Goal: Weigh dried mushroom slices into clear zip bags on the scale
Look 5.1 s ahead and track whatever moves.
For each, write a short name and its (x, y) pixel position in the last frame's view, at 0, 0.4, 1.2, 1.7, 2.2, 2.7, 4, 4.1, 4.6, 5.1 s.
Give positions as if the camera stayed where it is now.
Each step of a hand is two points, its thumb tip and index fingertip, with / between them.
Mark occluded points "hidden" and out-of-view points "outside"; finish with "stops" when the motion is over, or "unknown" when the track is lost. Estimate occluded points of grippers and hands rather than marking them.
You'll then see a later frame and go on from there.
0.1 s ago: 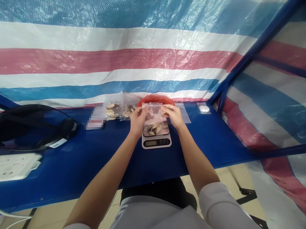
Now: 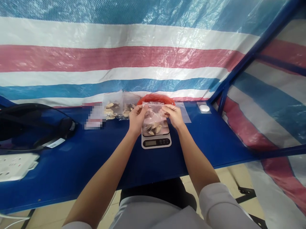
clear zip bag of dried mushroom slices: (154, 120) (154, 122) (155, 122) (155, 124) stops
left hand: (149, 105)/(148, 108) (147, 109)/(147, 110) (147, 111)/(146, 112) (147, 111)/(146, 113) (149, 112)/(147, 113) (149, 113)/(148, 114) (154, 113)/(153, 114) (155, 113)/(153, 114) (153, 114)/(152, 114) (151, 112)/(150, 114)
right hand: (162, 107)/(162, 107) (161, 108)/(160, 109) (162, 107)/(162, 109) (162, 108)/(162, 110) (160, 109)/(160, 111) (159, 110)/(159, 113) (158, 111)/(158, 113) stops

